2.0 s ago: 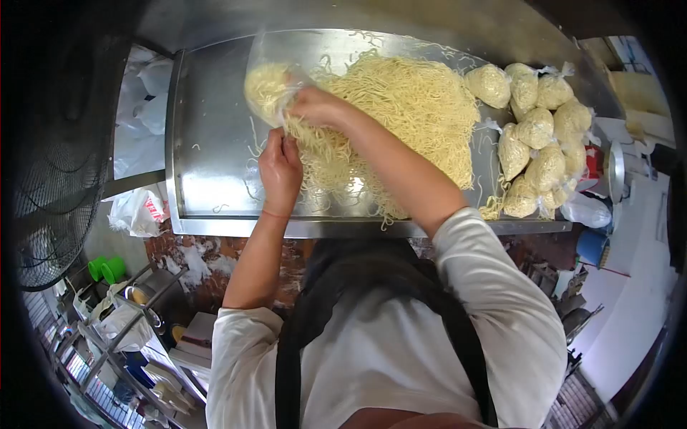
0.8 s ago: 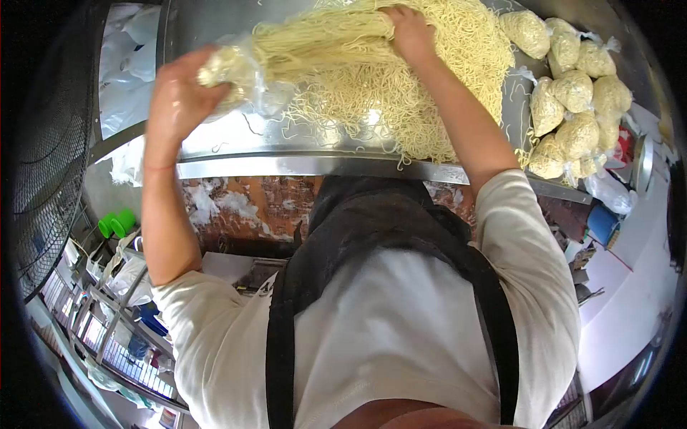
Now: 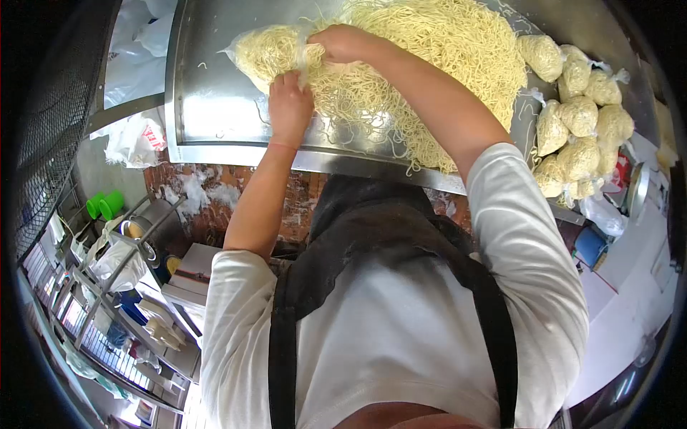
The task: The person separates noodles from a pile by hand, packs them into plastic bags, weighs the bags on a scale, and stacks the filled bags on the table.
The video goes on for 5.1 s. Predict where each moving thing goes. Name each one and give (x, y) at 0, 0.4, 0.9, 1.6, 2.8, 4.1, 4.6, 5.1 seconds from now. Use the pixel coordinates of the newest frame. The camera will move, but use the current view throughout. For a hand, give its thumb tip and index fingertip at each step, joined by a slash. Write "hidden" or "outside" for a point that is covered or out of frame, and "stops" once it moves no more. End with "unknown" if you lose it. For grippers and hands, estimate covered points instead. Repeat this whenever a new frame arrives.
clear plastic bag of noodles: (268, 56) (280, 59) (301, 54) (256, 66) (319, 65) (271, 58) (280, 61) (307, 52)
left hand: (309, 84)/(297, 74) (327, 70)/(330, 68) (317, 58)/(327, 35) (242, 63)/(255, 31) (321, 68)/(330, 42) (284, 86)/(274, 79) (250, 50)/(254, 49) (333, 66)/(341, 46)
right hand: (328, 59)/(308, 42) (299, 55)/(293, 51) (368, 68)/(361, 36) (502, 42)/(498, 33) (351, 79)/(336, 48) (338, 76)/(328, 46) (308, 69)/(295, 46) (353, 77)/(354, 71)

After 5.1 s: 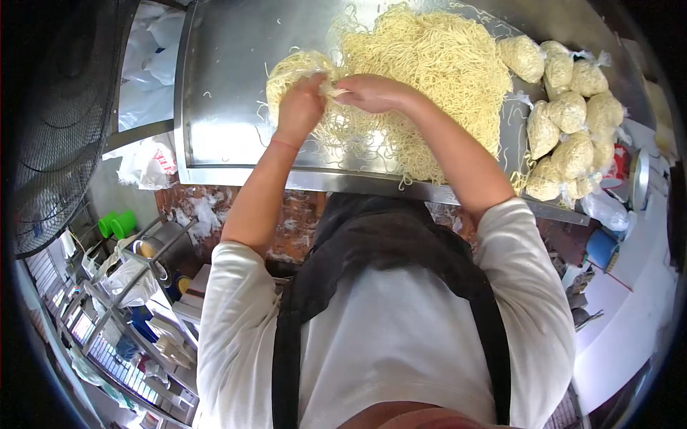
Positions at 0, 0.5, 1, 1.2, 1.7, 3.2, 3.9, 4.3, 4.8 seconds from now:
clear plastic bag of noodles: (295, 80) (290, 79) (289, 95) (302, 95) (568, 154) (649, 213) (590, 204) (541, 194) (535, 187)
left hand: (319, 91)/(324, 73) (261, 93)/(258, 75) (250, 84)/(251, 75) (262, 97)/(257, 91) (561, 82)/(559, 83) (662, 208)/(665, 193) (612, 173)/(604, 174) (560, 169)/(555, 172) (532, 175)/(534, 162)
right hand: (337, 100)/(339, 94) (480, 47)/(475, 32) (312, 45)/(301, 34) (350, 50)/(331, 47) (615, 162)/(610, 145) (597, 257)/(599, 250) (593, 212)/(593, 206) (546, 199)/(561, 183) (534, 189)/(541, 171)

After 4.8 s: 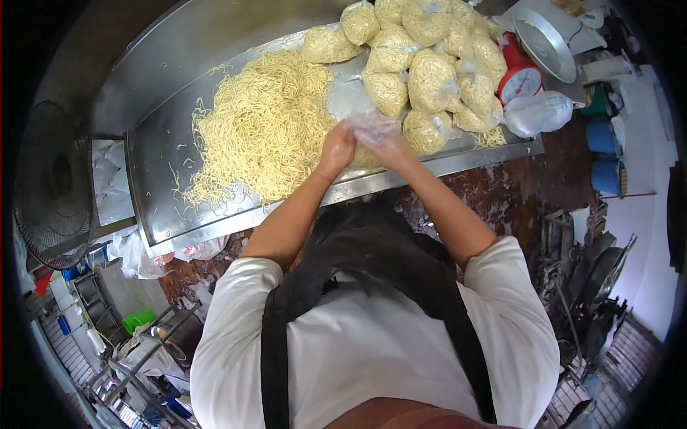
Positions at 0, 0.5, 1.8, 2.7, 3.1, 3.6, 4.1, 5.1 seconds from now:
clear plastic bag of noodles: (367, 142) (357, 143) (356, 153) (366, 154) (451, 52) (457, 55) stops
clear plastic bag of noodles: hidden hidden hidden hidden hidden (560, 113) (569, 122) (455, 105)
left hand: (358, 134)/(356, 121) (341, 136)/(350, 133) (345, 150)/(348, 143) (371, 138)/(371, 137) (470, 34)/(470, 31) (480, 85)/(493, 65) (515, 75)/(519, 96) (403, 76)/(400, 71)
right hand: (355, 145)/(354, 123) (361, 141)/(361, 135) (348, 137)/(348, 120) (372, 130)/(378, 131) (578, 124)/(583, 112) (590, 114)/(589, 114) (592, 125)/(573, 113) (481, 117)/(479, 107)

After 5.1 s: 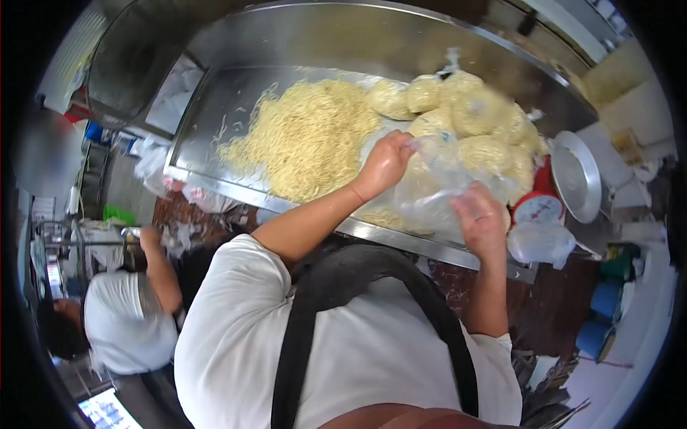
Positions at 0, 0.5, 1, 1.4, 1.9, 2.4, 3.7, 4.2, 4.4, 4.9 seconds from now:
clear plastic bag of noodles: (438, 188) (245, 143) (195, 159) (216, 102) (213, 75) (236, 110) (203, 121) (211, 122) (197, 113) (205, 129)
left hand: (411, 147)/(412, 142) (209, 128)/(206, 119) (179, 140)/(178, 137) (206, 91)/(207, 95) (205, 107)/(205, 105) (231, 134)/(232, 133) (194, 123)/(199, 113) (217, 132)/(218, 131) (207, 116)/(208, 119) (189, 113)/(191, 118)
right hand: (451, 205)/(454, 196) (308, 155)/(303, 131) (276, 122)/(273, 104) (243, 67)/(250, 51) (223, 85)/(236, 77) (246, 131)/(248, 117) (319, 112)/(319, 105) (238, 145)/(237, 133) (211, 120)/(214, 112) (217, 135)/(217, 122)

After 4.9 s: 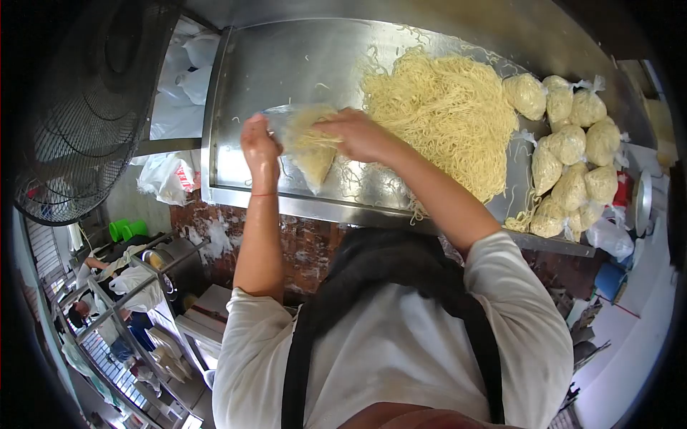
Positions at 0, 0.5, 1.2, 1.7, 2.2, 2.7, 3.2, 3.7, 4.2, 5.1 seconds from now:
clear plastic bag of noodles: (308, 142) (309, 143) (306, 141) (309, 144) (309, 134) (310, 148) (471, 158) (663, 224) (647, 217) (646, 220)
left hand: (262, 116)/(268, 125) (300, 130)/(305, 119) (266, 127)/(283, 129) (260, 126)/(281, 121) (313, 155)/(313, 151) (273, 119)/(287, 123) (483, 133)/(480, 141) unknown
right hand: (334, 149)/(324, 124) (359, 145)/(358, 135) (328, 140)/(326, 123) (347, 152)/(349, 117) (361, 139)/(360, 145) (321, 115)/(316, 94) (553, 167)/(543, 159) unknown

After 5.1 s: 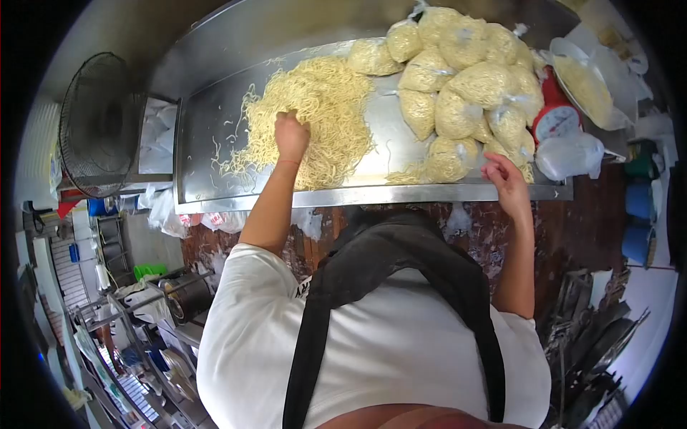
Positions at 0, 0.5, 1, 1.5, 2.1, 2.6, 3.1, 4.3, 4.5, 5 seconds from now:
handful of yellow noodles: (288, 114) (307, 136) (281, 107) (306, 131) (335, 59) (421, 78) (511, 138) (610, 97) hidden hidden
left hand: (307, 123)/(297, 112) (311, 139)/(307, 136) (275, 121)/(270, 111) (293, 135)/(293, 129) (312, 124)/(320, 124) (364, 129)/(372, 122) (573, 119)/(572, 120) (616, 61)/(604, 55) (613, 79)/(601, 70) (581, 45)/(582, 54)
right hand: (489, 169)/(487, 156) (364, 154)/(360, 143) (282, 118)/(281, 110) (299, 140)/(294, 127) (310, 54)/(305, 54) (398, 55)/(399, 39) (512, 118)/(514, 99) (628, 95)/(647, 95) (618, 101)/(632, 99) (631, 90)/(627, 89)

